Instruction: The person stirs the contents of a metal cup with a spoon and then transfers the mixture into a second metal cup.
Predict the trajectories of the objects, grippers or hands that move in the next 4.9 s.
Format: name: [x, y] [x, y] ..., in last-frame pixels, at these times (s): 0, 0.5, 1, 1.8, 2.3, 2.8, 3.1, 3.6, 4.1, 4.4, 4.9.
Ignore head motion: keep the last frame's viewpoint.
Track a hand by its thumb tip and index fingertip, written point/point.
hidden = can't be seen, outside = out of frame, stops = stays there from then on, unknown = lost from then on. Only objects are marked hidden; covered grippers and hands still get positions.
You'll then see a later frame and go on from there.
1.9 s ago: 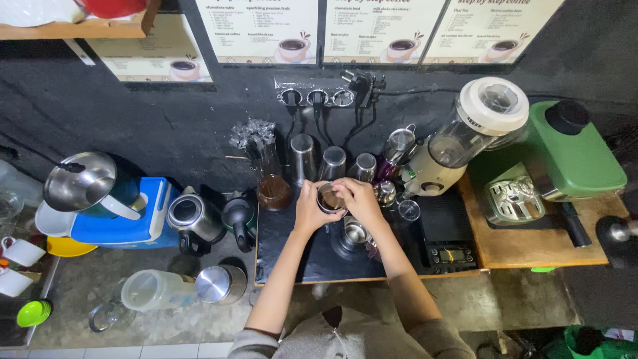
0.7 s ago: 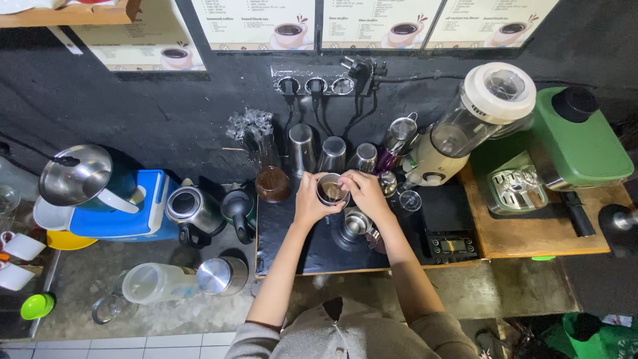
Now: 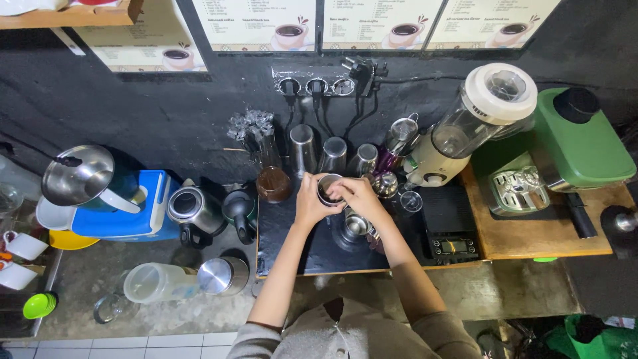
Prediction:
left hand: [344, 203]/[326, 176] [343, 204]/[326, 177] [341, 215]/[322, 175] [333, 219]/[334, 183] [345, 215]/[328, 186] [345, 212]/[325, 186] [341, 218]/[314, 182] [343, 216]/[324, 184] [347, 217]/[325, 184] [344, 216]/[318, 181] [343, 213]/[323, 188]
right hand: [335, 187]/[331, 189] [329, 189]/[330, 190] [334, 176]/[336, 175] [329, 182]/[331, 180] [341, 177]/[341, 176] [337, 176]/[337, 172] [329, 185]/[329, 183] [339, 177]/[338, 174] [329, 181]/[330, 179] [341, 177]/[340, 174] [339, 175]/[340, 170]

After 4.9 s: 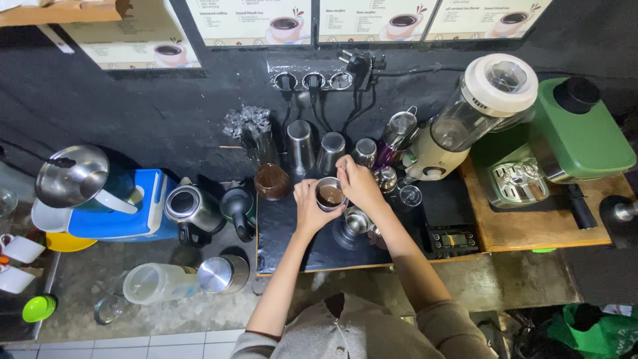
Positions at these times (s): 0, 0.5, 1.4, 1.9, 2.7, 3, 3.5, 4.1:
right hand: [338, 168]/[339, 164] [340, 166]/[340, 164] [325, 185]/[330, 193] [333, 179]/[334, 181] [333, 188]/[333, 195] stops

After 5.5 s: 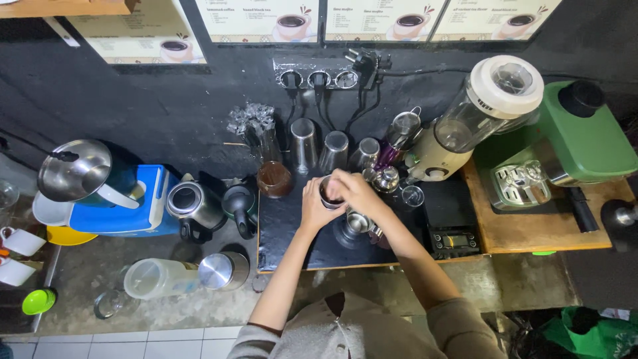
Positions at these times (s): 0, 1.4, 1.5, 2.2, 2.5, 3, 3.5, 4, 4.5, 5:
left hand: [347, 204]/[330, 179] [330, 218]/[323, 167] [341, 216]/[319, 165] [342, 211]/[322, 166] [336, 210]/[327, 171] [348, 210]/[326, 169] [332, 213]/[325, 171] [340, 207]/[327, 172] stops
right hand: [331, 181]/[331, 186] [332, 169]/[332, 180] [335, 169]/[336, 176] [336, 169]/[337, 179] [332, 169]/[331, 178] [338, 168]/[338, 173] [339, 172]/[338, 181] [333, 179]/[331, 192] [342, 176]/[339, 182] [332, 183]/[327, 190]

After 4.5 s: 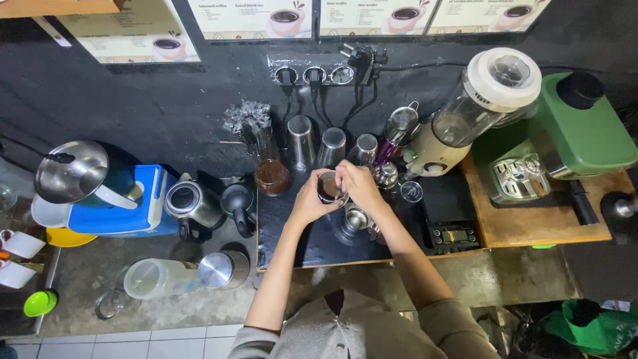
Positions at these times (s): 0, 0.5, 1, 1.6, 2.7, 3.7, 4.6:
right hand: [340, 171]/[337, 177] [331, 178]/[325, 185] [342, 174]/[335, 178] [345, 165]/[337, 176] [335, 177]/[326, 189] [331, 180]/[325, 187] [325, 176]/[322, 183]

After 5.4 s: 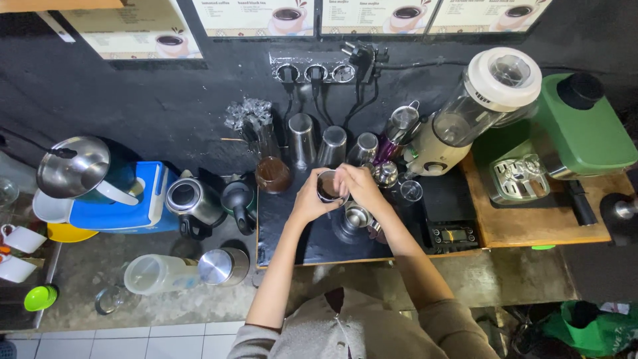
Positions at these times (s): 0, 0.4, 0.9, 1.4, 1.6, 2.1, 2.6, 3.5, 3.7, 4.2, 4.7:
right hand: [342, 173]/[335, 178] [340, 170]/[336, 180] [334, 175]/[333, 192] [316, 185]/[313, 179] [317, 172]/[319, 170] [319, 163]/[320, 174] [317, 173]/[313, 168] [321, 152]/[328, 155] [326, 151]/[330, 154] [329, 158]/[330, 164] [330, 166]/[329, 174]

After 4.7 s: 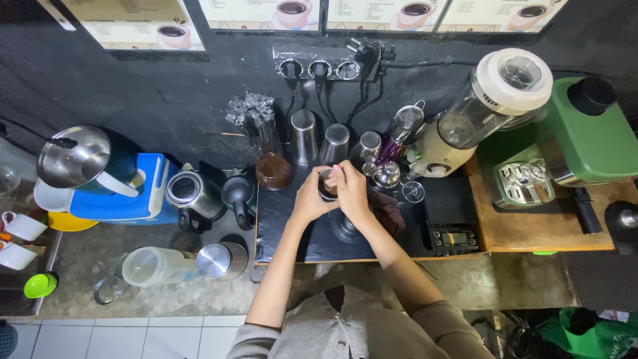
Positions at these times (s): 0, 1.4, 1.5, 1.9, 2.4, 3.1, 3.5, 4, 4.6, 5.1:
right hand: [335, 166]/[334, 174] [342, 174]/[337, 187] [349, 168]/[344, 178] [345, 171]/[340, 179] [340, 175]/[337, 190] [341, 174]/[335, 185] [348, 171]/[340, 177] [339, 183]/[332, 189] [342, 174]/[335, 181] [335, 177]/[327, 190]

